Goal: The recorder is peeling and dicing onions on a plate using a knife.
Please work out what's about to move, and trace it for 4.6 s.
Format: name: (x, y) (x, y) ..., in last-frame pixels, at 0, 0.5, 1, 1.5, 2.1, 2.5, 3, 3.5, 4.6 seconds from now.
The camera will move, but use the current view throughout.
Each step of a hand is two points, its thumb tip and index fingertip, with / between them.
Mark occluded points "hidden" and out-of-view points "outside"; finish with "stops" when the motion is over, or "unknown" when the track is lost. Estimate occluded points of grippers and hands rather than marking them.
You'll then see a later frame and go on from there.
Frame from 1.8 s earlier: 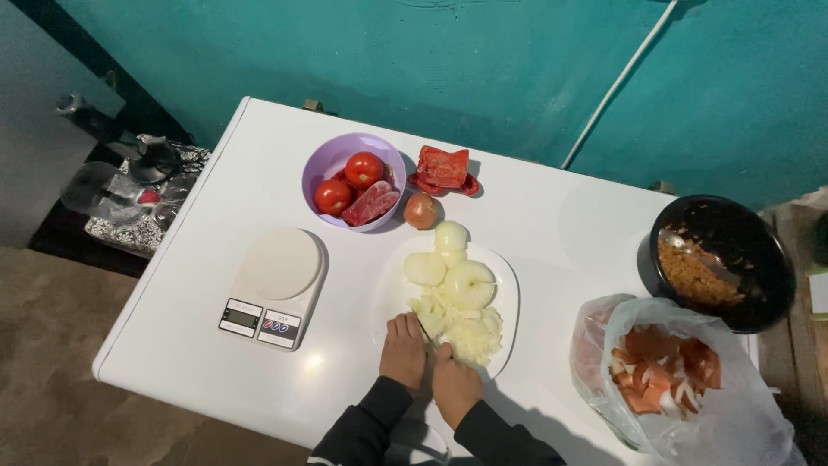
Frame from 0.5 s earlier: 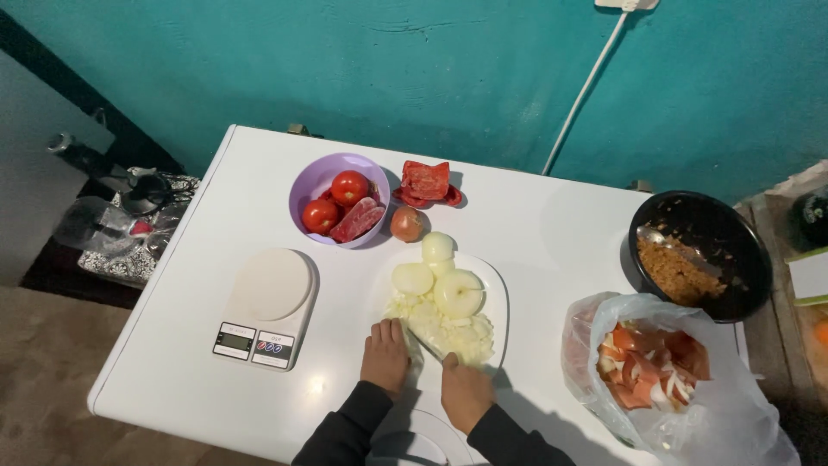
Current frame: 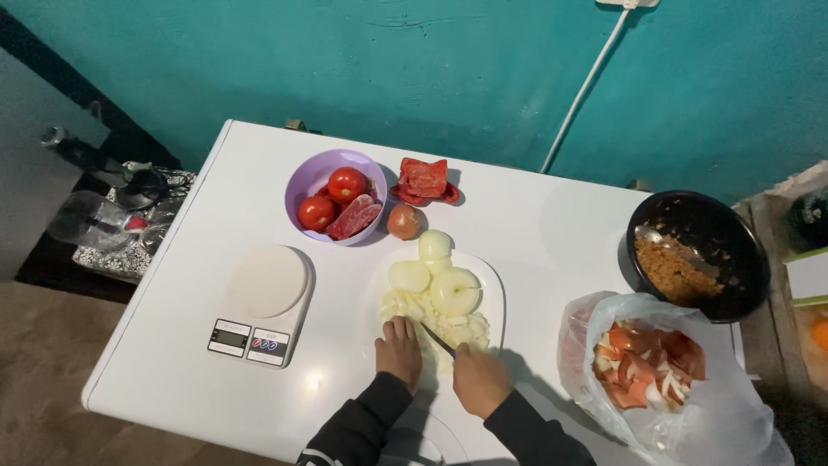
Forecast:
blue-handled knife: (444, 344) (452, 364) (433, 354) (452, 373) (430, 353) (430, 352) (439, 366) (443, 359) (423, 353)
left hand: (409, 344)/(403, 321) (411, 355)/(405, 325) (415, 353)/(406, 326) (413, 343)/(402, 321) (418, 350)/(405, 328) (420, 347)/(402, 325) (414, 344)/(401, 323) (419, 362)/(399, 326) (410, 349)/(401, 333)
right hand: (457, 367)/(464, 362) (462, 390)/(472, 383) (443, 381)/(448, 373) (469, 407)/(474, 393) (439, 387)/(446, 374) (440, 380)/(444, 372) (453, 393)/(459, 388) (450, 388)/(463, 384) (433, 384)/(440, 374)

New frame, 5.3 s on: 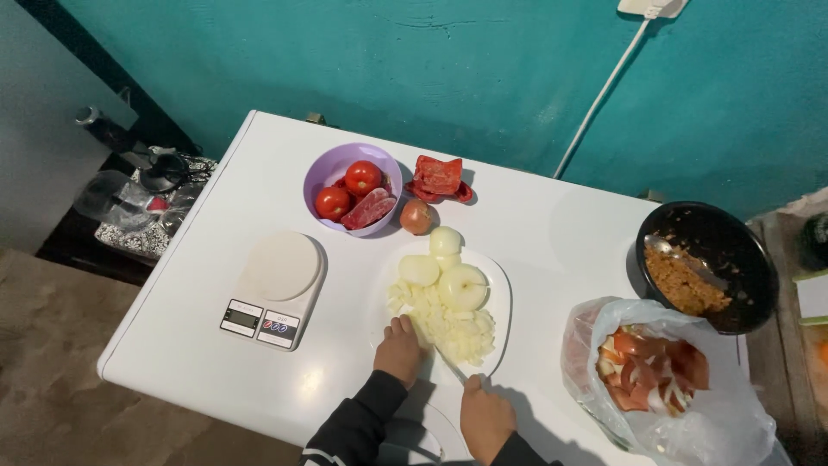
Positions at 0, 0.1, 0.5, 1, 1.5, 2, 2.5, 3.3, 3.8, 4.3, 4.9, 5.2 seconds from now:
blue-handled knife: (454, 369) (455, 367) (422, 338) (423, 338) (426, 342) (441, 362) (447, 364) (422, 338) (444, 366) (440, 357) (419, 337) (418, 340)
right hand: (472, 399)/(477, 392) (477, 405)/(480, 395) (434, 374)/(440, 364) (429, 365)/(435, 361) (431, 366)/(437, 362) (453, 387)/(458, 386) (467, 404)/(473, 384) (431, 359)/(435, 359) (464, 394)/(466, 390) (461, 396)/(464, 379) (429, 365)/(436, 362) (434, 364)/(437, 360)

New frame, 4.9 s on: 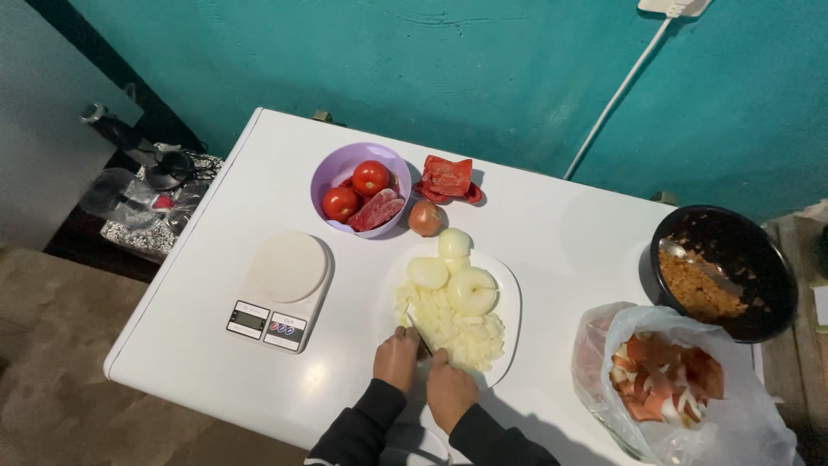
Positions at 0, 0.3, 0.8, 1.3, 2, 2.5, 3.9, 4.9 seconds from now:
blue-handled knife: (424, 343) (423, 345) (445, 370) (422, 347) (430, 358) (449, 376) (424, 348) (423, 348)
right hand: (434, 372)/(442, 368) (439, 369)/(442, 366) (466, 402)/(469, 397) (437, 380)/(442, 372) (449, 385)/(451, 381) (470, 408)/(472, 401) (440, 380)/(445, 378) (431, 377)/(439, 372)

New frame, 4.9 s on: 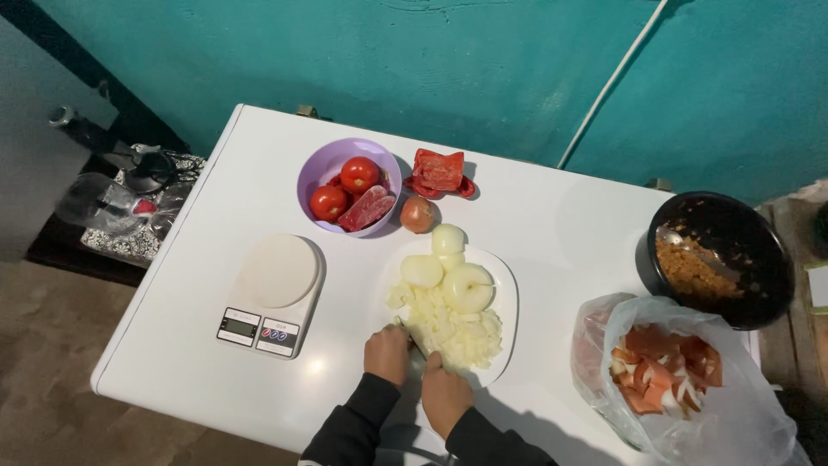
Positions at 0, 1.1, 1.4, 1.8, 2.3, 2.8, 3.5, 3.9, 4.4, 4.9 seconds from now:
blue-handled knife: (419, 347) (430, 333) (440, 331) (435, 350) (471, 381) (497, 355) (482, 364) (480, 352) (478, 379) (484, 371)
left hand: (406, 341)/(402, 345) (398, 313)/(395, 313) (385, 330)/(390, 318) (376, 348)/(385, 324) (397, 354)/(394, 322) (423, 390)/(436, 350) (432, 377)/(447, 342) (428, 354)/(434, 335) (394, 360)/(399, 326) (427, 365)/(431, 352)
right hand: (428, 376)/(436, 371) (437, 351)/(451, 349) (446, 346)/(459, 344) (447, 371)/(457, 368) (484, 398)/(496, 395) (509, 372)/(523, 372) (495, 384)/(491, 358) (501, 371)/(496, 351) (496, 394)/(494, 382) (505, 389)/(506, 379)

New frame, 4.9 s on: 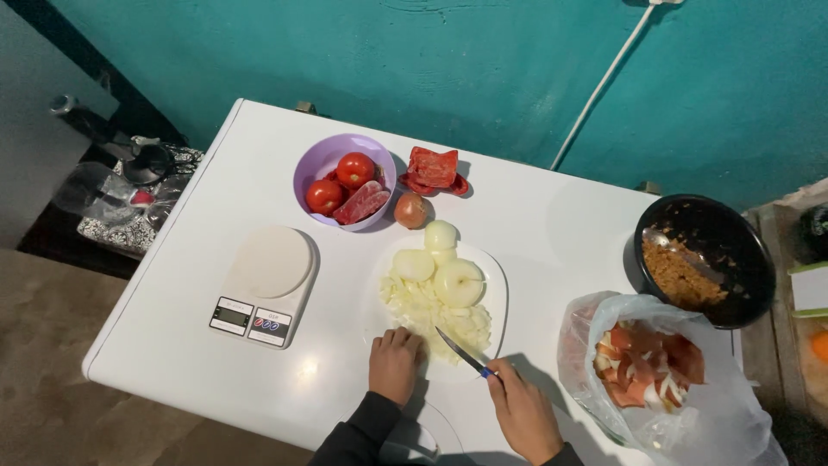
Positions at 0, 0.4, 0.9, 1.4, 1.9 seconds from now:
blue-handled knife: (471, 360) (469, 359) (447, 324) (446, 337) (443, 343)
small onion scrap: hidden (420, 348) (433, 339) (440, 354) (441, 345)
left hand: (416, 355)/(420, 342) (428, 353)/(419, 350) (429, 342)/(432, 333) (439, 354)/(443, 349) (437, 353)/(445, 347)
right hand: (490, 377)/(492, 368) (482, 376)/(486, 368) (451, 342)/(452, 336) (438, 360)/(465, 360) (441, 352)/(468, 363)

